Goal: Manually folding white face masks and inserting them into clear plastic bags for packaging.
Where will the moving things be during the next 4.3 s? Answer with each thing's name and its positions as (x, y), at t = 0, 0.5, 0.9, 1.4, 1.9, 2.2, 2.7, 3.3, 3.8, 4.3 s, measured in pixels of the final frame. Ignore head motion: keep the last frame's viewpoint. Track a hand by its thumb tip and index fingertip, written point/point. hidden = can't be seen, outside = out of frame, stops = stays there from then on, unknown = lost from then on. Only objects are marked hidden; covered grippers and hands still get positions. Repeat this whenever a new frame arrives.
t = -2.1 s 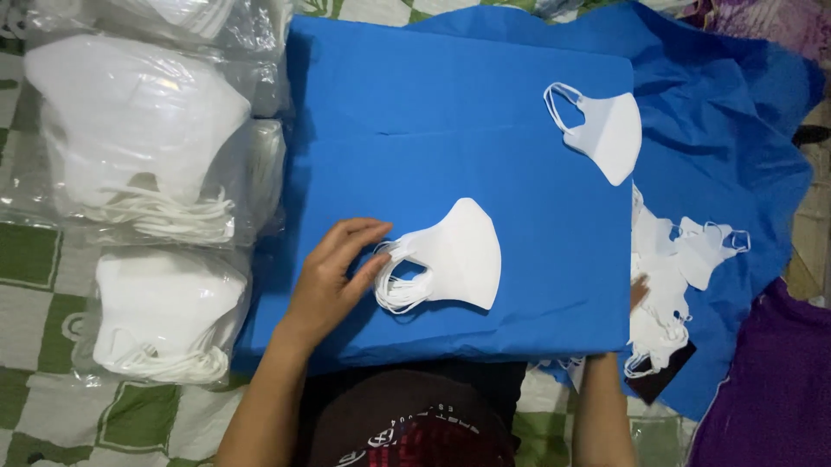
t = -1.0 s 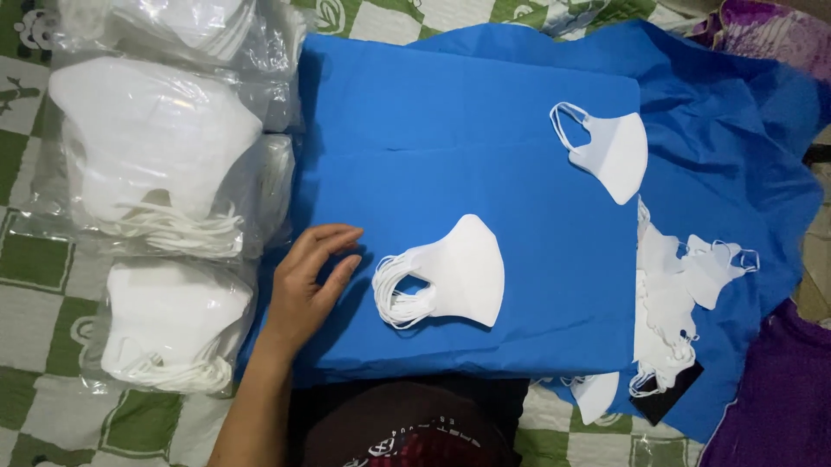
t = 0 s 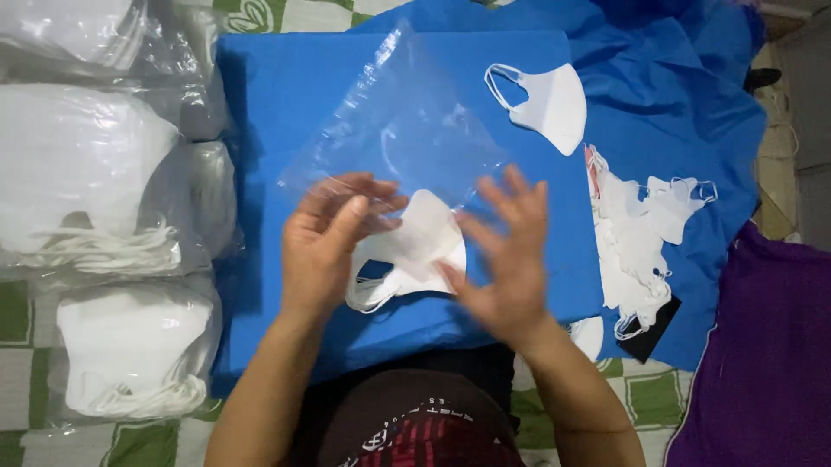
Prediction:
clear plastic bag: (393, 145) (371, 109) (392, 115) (400, 91) (412, 90) (395, 102) (384, 88) (378, 93) stops
left hand: (364, 207)/(367, 180) (322, 148)/(322, 114) (297, 131)/(261, 88) (335, 148)/(322, 148) (362, 184)/(358, 181) (356, 178)/(355, 172) (354, 166)/(348, 164) (344, 163)/(343, 150) (339, 166)/(378, 156) (333, 164)/(354, 165)
right hand: (434, 255)/(456, 215) (474, 158)/(477, 132) (476, 141)/(480, 120) (479, 54)/(484, 14) (475, 34)/outside (461, 103)/(462, 59) (434, 166)/(437, 147) (440, 152)/(447, 145) (452, 153)/(431, 147) (457, 157)/(440, 147)

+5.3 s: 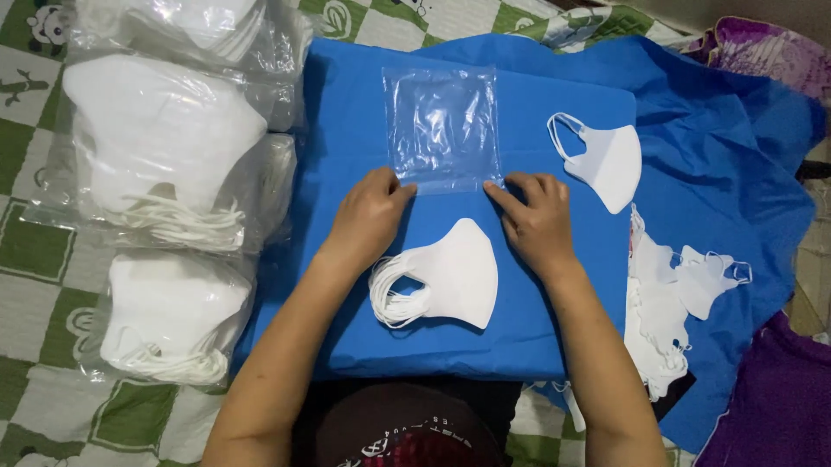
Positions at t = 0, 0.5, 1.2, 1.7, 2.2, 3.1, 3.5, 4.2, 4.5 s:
stack of white face masks: (448, 275) (448, 275) (451, 278) (453, 289) (477, 308) (443, 237) (441, 237) (452, 212) (450, 209)
clear plastic bag: (443, 130) (449, 146) (448, 143) (448, 143) (448, 143) (436, 147) (439, 136) (427, 118) (420, 114)
left hand: (404, 197)/(407, 194) (443, 208)/(442, 201) (464, 269)/(437, 229) (465, 282)/(453, 250) (435, 209)/(437, 199) (418, 190)/(430, 173) (421, 181)/(431, 175) stops
right hand: (507, 198)/(485, 187) (515, 215)/(496, 201) (473, 282)/(498, 244) (475, 286)/(491, 250) (511, 305)/(512, 283) (466, 233)/(468, 214) (466, 235)/(471, 202) (470, 207)/(487, 174) (470, 196)/(484, 163)

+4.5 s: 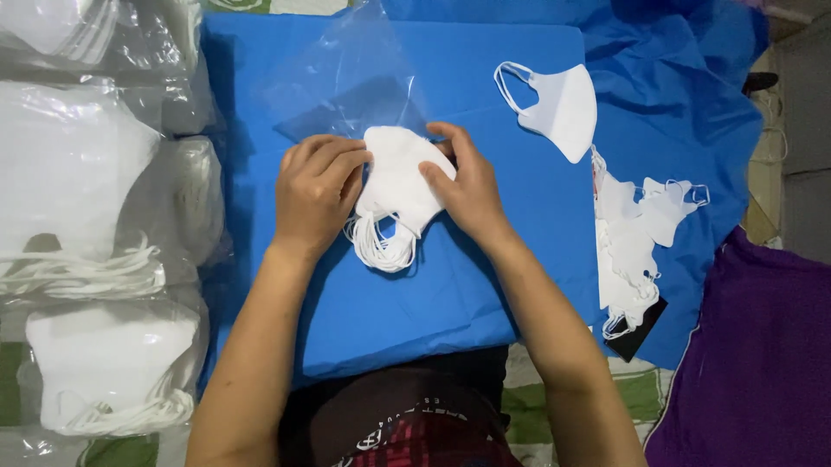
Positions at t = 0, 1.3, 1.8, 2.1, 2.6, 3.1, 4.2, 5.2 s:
stack of white face masks: (399, 189) (396, 146) (400, 140) (397, 138) (395, 131) (393, 134) (386, 126) (412, 177)
clear plastic bag: (348, 83) (339, 85) (338, 77) (334, 78) (332, 76) (334, 80) (319, 79) (382, 110)
left hand: (358, 159)/(371, 155) (342, 163)/(337, 160) (341, 158)/(340, 164) (340, 158)/(336, 161) (345, 159)/(341, 163) (338, 155)/(335, 155) (369, 161)/(329, 131) (393, 187)/(382, 169)
right hand: (421, 167)/(431, 128) (400, 176)/(389, 146) (391, 182)/(368, 145) (390, 194)/(365, 148) (382, 182)/(362, 148) (393, 221)/(386, 144) (373, 177)/(353, 150) (438, 195)/(457, 152)

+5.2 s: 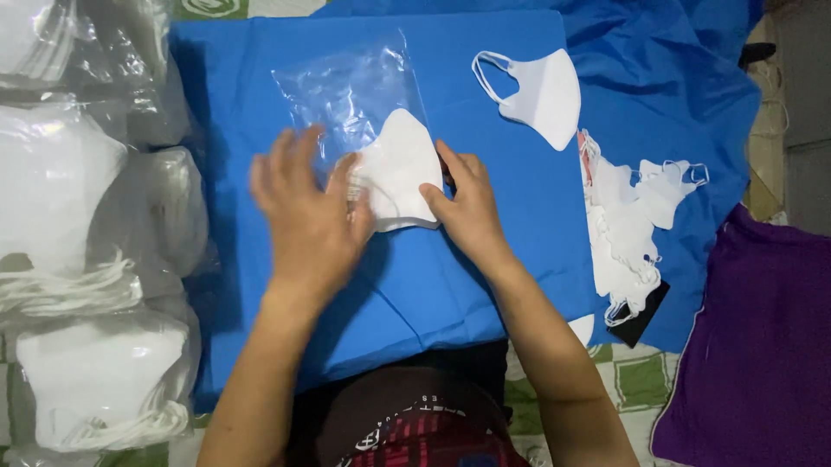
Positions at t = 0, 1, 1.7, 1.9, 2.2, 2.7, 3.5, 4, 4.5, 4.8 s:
stack of white face masks: (392, 175) (383, 176) (387, 164) (386, 150) (388, 130) (401, 146) (413, 148) (412, 140) (418, 136) (420, 137)
clear plastic bag: (353, 106) (353, 106) (369, 119) (374, 111) (388, 101) (387, 126) (409, 126) (409, 117) (411, 111) (416, 111)
left hand: (373, 188)/(360, 170) (399, 212)/(403, 163) (420, 217)/(395, 139) (420, 203)/(403, 132) (420, 186)/(408, 128) (403, 188)/(415, 148) (358, 188)/(360, 176) (342, 181)/(352, 173) (362, 185)/(359, 166) (378, 180)/(366, 175)
right hand: (423, 191)/(439, 146) (421, 189)/(438, 147) (445, 168)/(434, 157) (445, 167)/(436, 160) (449, 164)/(439, 174) (460, 175)/(462, 188) (393, 209)/(376, 179) (374, 215)/(382, 172) (386, 205)/(370, 170) (367, 224)/(374, 159)

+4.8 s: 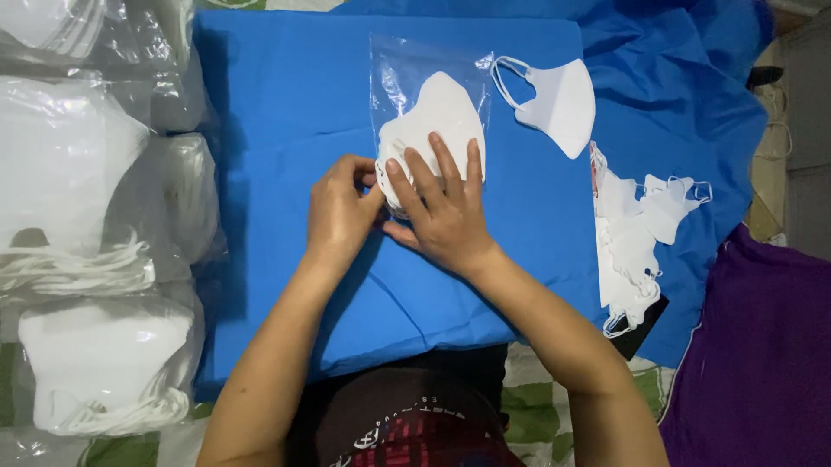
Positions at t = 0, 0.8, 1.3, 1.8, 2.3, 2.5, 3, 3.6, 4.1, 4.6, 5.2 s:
stack of white face masks: (432, 140) (438, 135) (440, 133) (425, 118) (381, 125) (387, 133) (385, 134) (382, 126) stops
clear plastic bag: (431, 114) (431, 112) (433, 112) (407, 113) (373, 130) (374, 135) (372, 139) (372, 133) stops
left hand: (388, 181)/(376, 175) (383, 176)/(378, 177) (381, 186)/(375, 179) (383, 189)/(385, 191) (353, 194)/(335, 159) (352, 189)/(317, 138) (377, 198)/(302, 127) (343, 192)/(348, 172) (344, 190)/(343, 185) (365, 198)/(337, 159) (338, 180)/(331, 162)
right hand: (375, 223)/(386, 159) (371, 222)/(379, 168) (403, 187)/(392, 166) (391, 162)/(377, 146) (368, 202)/(346, 170) (387, 220)/(360, 202) (414, 192)/(419, 156) (411, 170)/(398, 155) (417, 168)/(401, 157) (417, 172)/(402, 160) (421, 179)/(414, 144)

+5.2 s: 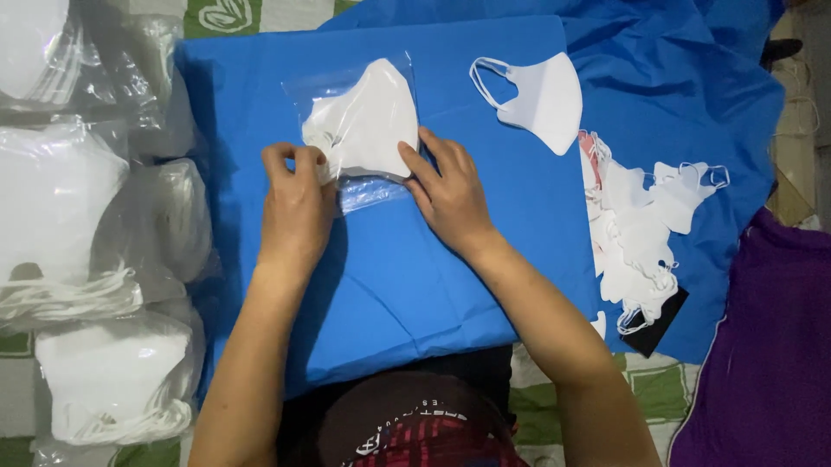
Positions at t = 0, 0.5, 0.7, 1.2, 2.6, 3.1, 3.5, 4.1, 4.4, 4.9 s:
left hand: (328, 183)/(316, 166) (311, 161)/(313, 176) (318, 179)/(320, 181) (366, 164)/(361, 130) (413, 181)/(407, 125) (408, 148)/(404, 107) (406, 153)/(405, 109) (405, 153)/(402, 110) (405, 153)/(403, 112) (395, 162)/(394, 137)
right hand: (409, 175)/(397, 141) (421, 169)/(398, 140) (424, 167)/(409, 133) (433, 182)/(445, 171) (437, 171)/(441, 170) (437, 179)/(441, 184) (429, 198)/(429, 187) (423, 199)/(421, 198) (418, 200)/(414, 195) (407, 209)/(410, 209)

